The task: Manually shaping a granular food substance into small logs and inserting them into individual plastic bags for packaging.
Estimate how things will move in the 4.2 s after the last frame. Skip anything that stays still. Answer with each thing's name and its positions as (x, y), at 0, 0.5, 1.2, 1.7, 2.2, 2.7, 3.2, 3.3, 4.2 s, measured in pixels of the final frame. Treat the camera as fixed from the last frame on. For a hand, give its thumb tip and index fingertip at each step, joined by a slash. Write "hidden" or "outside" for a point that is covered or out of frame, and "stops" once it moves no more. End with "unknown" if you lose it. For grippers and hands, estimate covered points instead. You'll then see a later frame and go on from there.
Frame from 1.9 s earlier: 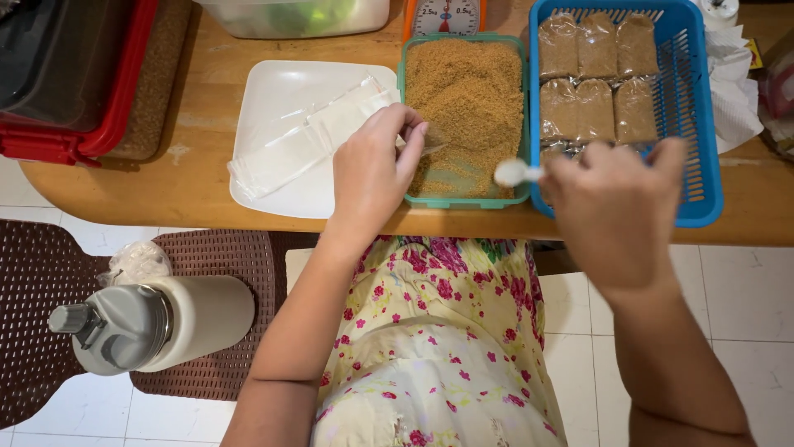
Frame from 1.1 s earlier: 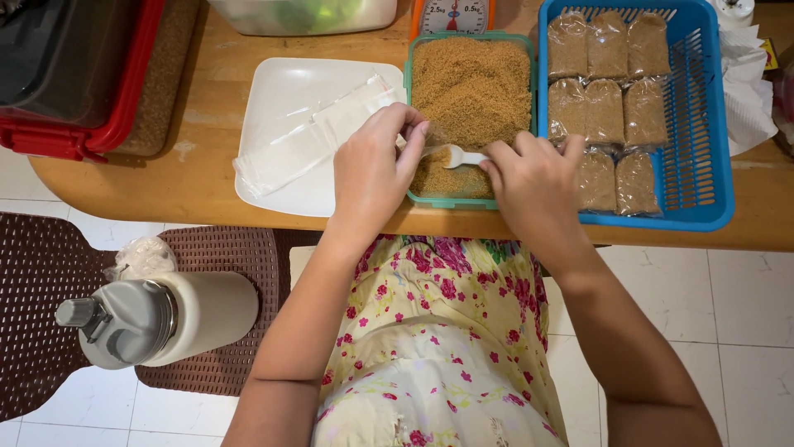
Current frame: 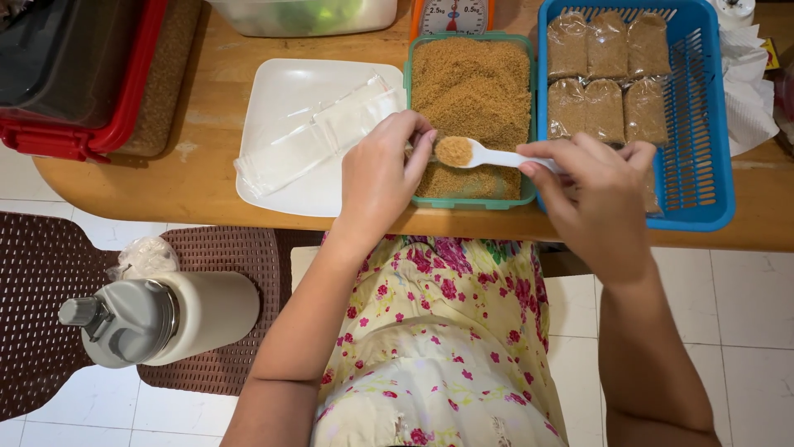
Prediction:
white plastic spoon: (499, 158) (466, 152) (518, 175) (462, 166) (481, 159) (504, 155) (448, 151) (460, 146) (498, 180)
clear plastic bag with brown sugar: (422, 149) (419, 148) (428, 139) (426, 140) (422, 141) (423, 147) (424, 151) (419, 149) (367, 134)
left hand: (431, 135)/(427, 138) (430, 134)/(426, 134) (420, 127)/(416, 133) (420, 125)/(417, 132) (421, 127)/(417, 132) (431, 132)/(426, 138) (435, 137)/(428, 140) (430, 134)/(425, 135) (328, 61)/(330, 63)
right hand: (520, 165)/(518, 156) (453, 132)/(462, 156) (527, 168)/(537, 180) (467, 169)/(477, 166) (489, 165)/(492, 158) (527, 161)/(523, 155) (459, 143)/(459, 148) (453, 125)/(453, 142) (476, 165)/(493, 122)

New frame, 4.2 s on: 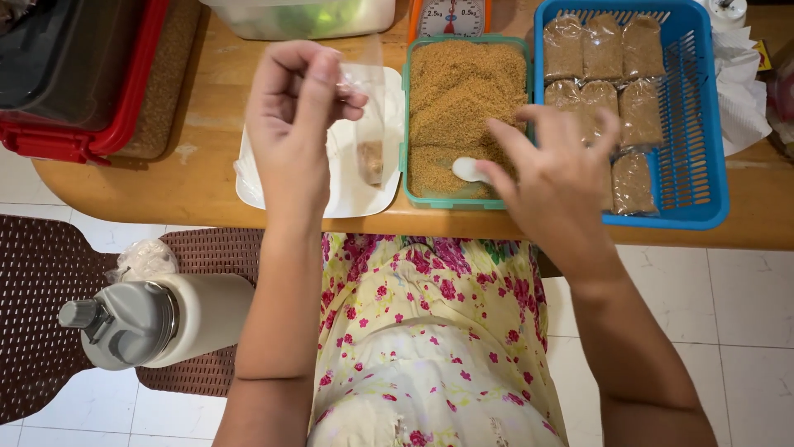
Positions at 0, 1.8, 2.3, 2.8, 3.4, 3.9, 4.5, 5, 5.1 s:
clear plastic bag with brown sugar: (368, 134) hidden hidden (406, 142) (390, 206) (406, 216) (412, 226) (404, 204) (401, 194)
left hand: (330, 63)/(332, 65) (364, 147)/(355, 118) (363, 143)/(354, 111) (423, 191)/(448, 129) (381, 173)/(407, 132) (403, 179)/(450, 165) (427, 230)/(455, 251) (416, 248)/(429, 229) (400, 226)/(418, 215)
right hand: (475, 166)/(492, 123) outside outside (402, 67)/(393, 74) (392, 245)/(380, 222) (407, 273)/(395, 239) (502, 216)/(416, 165) (438, 139)/(427, 140) (460, 121)/(452, 122)

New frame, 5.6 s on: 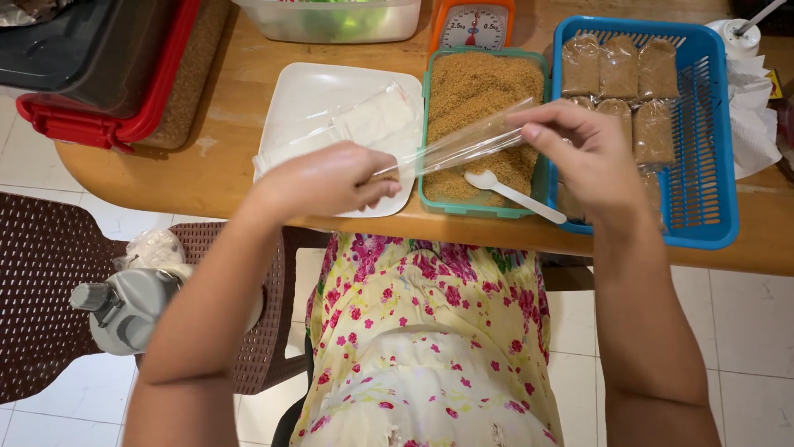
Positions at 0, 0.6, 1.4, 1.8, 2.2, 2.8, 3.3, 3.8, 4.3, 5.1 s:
clear plastic bag with brown sugar: (422, 161) (410, 145) (410, 142) (411, 134) (409, 135) (427, 179) (417, 205) (405, 207) (417, 221) (422, 229)
left hand: (398, 188)/(375, 198) (361, 146)/(344, 165) (346, 135)/(332, 150) (377, 158)/(352, 168) (402, 171)/(405, 182) (433, 222)/(448, 208) (425, 197)/(470, 205) (392, 168)/(422, 133) (416, 175)/(455, 163) (417, 176)/(450, 180)
right hand: (523, 132)/(512, 117) (486, 156)/(490, 161) (481, 153)/(482, 158) (512, 115)/(505, 97) (482, 109)/(479, 75) (477, 92)/(468, 69) (431, 157)/(412, 79) (416, 239)/(411, 229) (400, 256)/(411, 268) (419, 260)/(411, 247)

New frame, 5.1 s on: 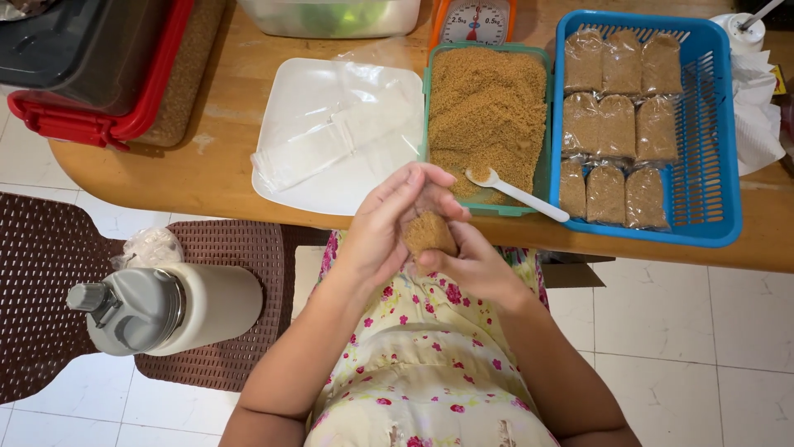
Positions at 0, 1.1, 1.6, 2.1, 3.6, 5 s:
clear plastic bag with brown sugar: (423, 226) (424, 238) (436, 237) (431, 249) (448, 218) (419, 224)
left hand: (418, 173)/(452, 177) (406, 172)/(425, 206) (452, 232)/(450, 268) (452, 234)/(455, 243) (462, 227)/(483, 248) (409, 179)/(437, 197)
right hand: (420, 258)/(412, 245) (405, 253)/(418, 255) (456, 206)/(422, 191) (444, 219)/(420, 190) (437, 151)/(405, 171) (416, 264)/(405, 215)

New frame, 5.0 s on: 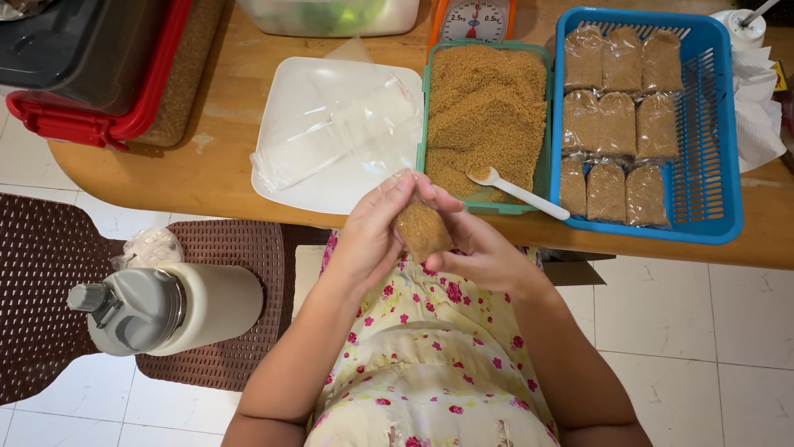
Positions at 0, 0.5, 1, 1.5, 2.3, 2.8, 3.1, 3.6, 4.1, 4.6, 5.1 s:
clear plastic bag with brown sugar: (419, 223) (422, 226) (424, 234) (423, 233) (408, 217) (418, 223) (428, 222) (425, 222) (427, 224) (431, 231) (430, 237)
left hand: (409, 179)/(437, 197) (411, 168)/(439, 191) (401, 177)/(424, 204) (401, 175)/(415, 210) (381, 162)/(403, 193) (400, 171)/(425, 195) (415, 182)/(442, 205) (416, 177)/(447, 197) (419, 176)/(446, 202) (418, 178)/(446, 199) (415, 181)/(438, 206)
right hand: (417, 264)/(405, 214) (424, 243)/(417, 222) (411, 234)/(422, 188) (410, 234)/(427, 169) (419, 241)/(415, 242) (424, 234)/(417, 231) (436, 228)/(422, 216) (424, 229)/(412, 230) (407, 250)/(399, 216) (422, 234)/(424, 230) (414, 234)/(418, 220)

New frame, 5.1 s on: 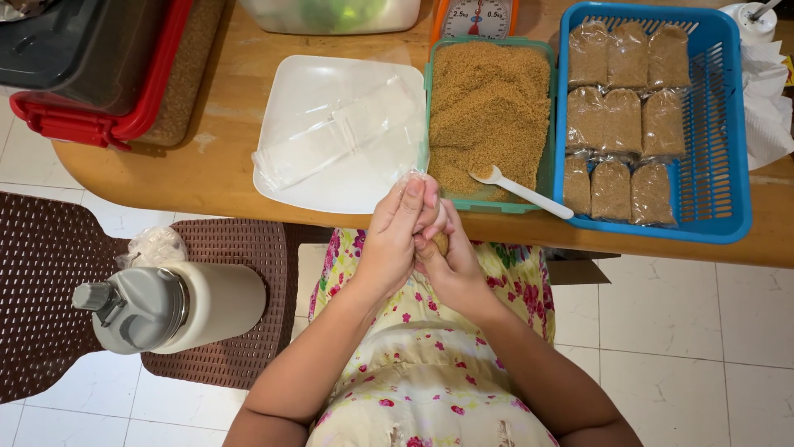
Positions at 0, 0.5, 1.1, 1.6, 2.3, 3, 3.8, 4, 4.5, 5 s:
clear plastic bag with brown sugar: (432, 236) (418, 224) (408, 216) (412, 220) (423, 225) (419, 220) (427, 236) (432, 242) stops
left hand: (416, 180)/(439, 206) (401, 165)/(426, 191) (385, 161)/(411, 177) (398, 171)/(426, 187) (417, 177)/(446, 191) (400, 170)/(426, 180) (416, 177)/(450, 191) (417, 185)/(445, 201) (413, 186)/(435, 206) (409, 186)/(430, 206)
right hand: (416, 233)/(420, 219) (408, 260)/(408, 230) (424, 246)/(415, 255) (421, 243)/(413, 220) (428, 218)/(420, 214) (422, 239)/(413, 234) (420, 229)/(428, 235) (419, 238)/(421, 209) stops

